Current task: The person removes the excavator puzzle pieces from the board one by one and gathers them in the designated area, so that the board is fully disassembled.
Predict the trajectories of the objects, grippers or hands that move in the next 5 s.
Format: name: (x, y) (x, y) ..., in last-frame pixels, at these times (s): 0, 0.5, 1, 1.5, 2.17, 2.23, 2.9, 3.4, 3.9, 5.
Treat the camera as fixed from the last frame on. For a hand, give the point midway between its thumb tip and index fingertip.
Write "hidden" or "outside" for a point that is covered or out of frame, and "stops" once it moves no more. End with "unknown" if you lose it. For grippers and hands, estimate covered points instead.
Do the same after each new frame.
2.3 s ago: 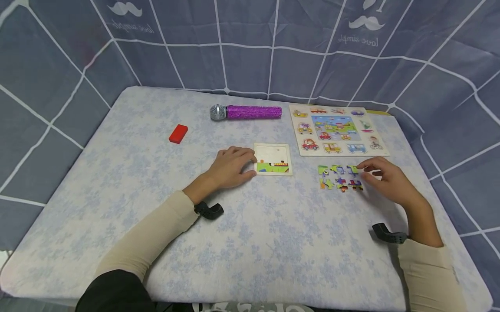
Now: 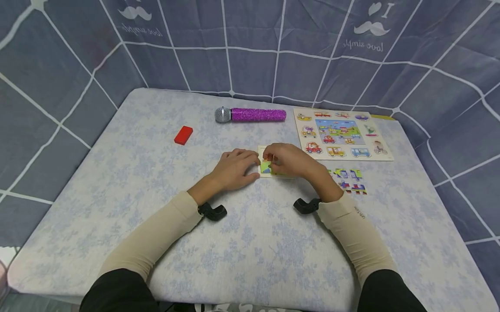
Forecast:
green and blue corner puzzle piece: (266, 167) (310, 162) (332, 202) stops
right hand: (267, 163) (313, 164) (335, 203) (332, 204) (333, 201) (334, 199) (282, 173) (276, 173) stops

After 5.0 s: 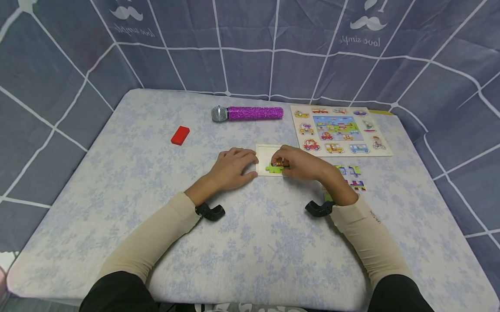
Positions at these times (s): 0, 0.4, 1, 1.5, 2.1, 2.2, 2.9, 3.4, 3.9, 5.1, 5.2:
lime green edge puzzle piece: (274, 169) (273, 169) (274, 169) (274, 167) (322, 166) (335, 176) (347, 201) (346, 200) (346, 200) hidden hidden
right hand: (274, 168) (274, 166) (274, 168) (276, 165) (322, 167) (336, 178) (351, 204) (349, 203) (350, 201) (279, 173) (279, 173)

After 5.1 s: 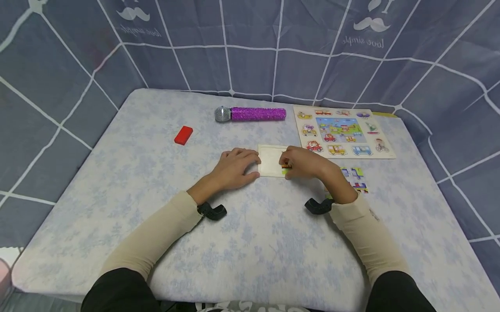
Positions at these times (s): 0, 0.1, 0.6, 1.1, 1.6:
green and red corner puzzle piece: (286, 170) (286, 169) (287, 169) (289, 161) (351, 179)
right hand: (282, 173) (281, 173) (283, 172) (287, 163) (348, 182)

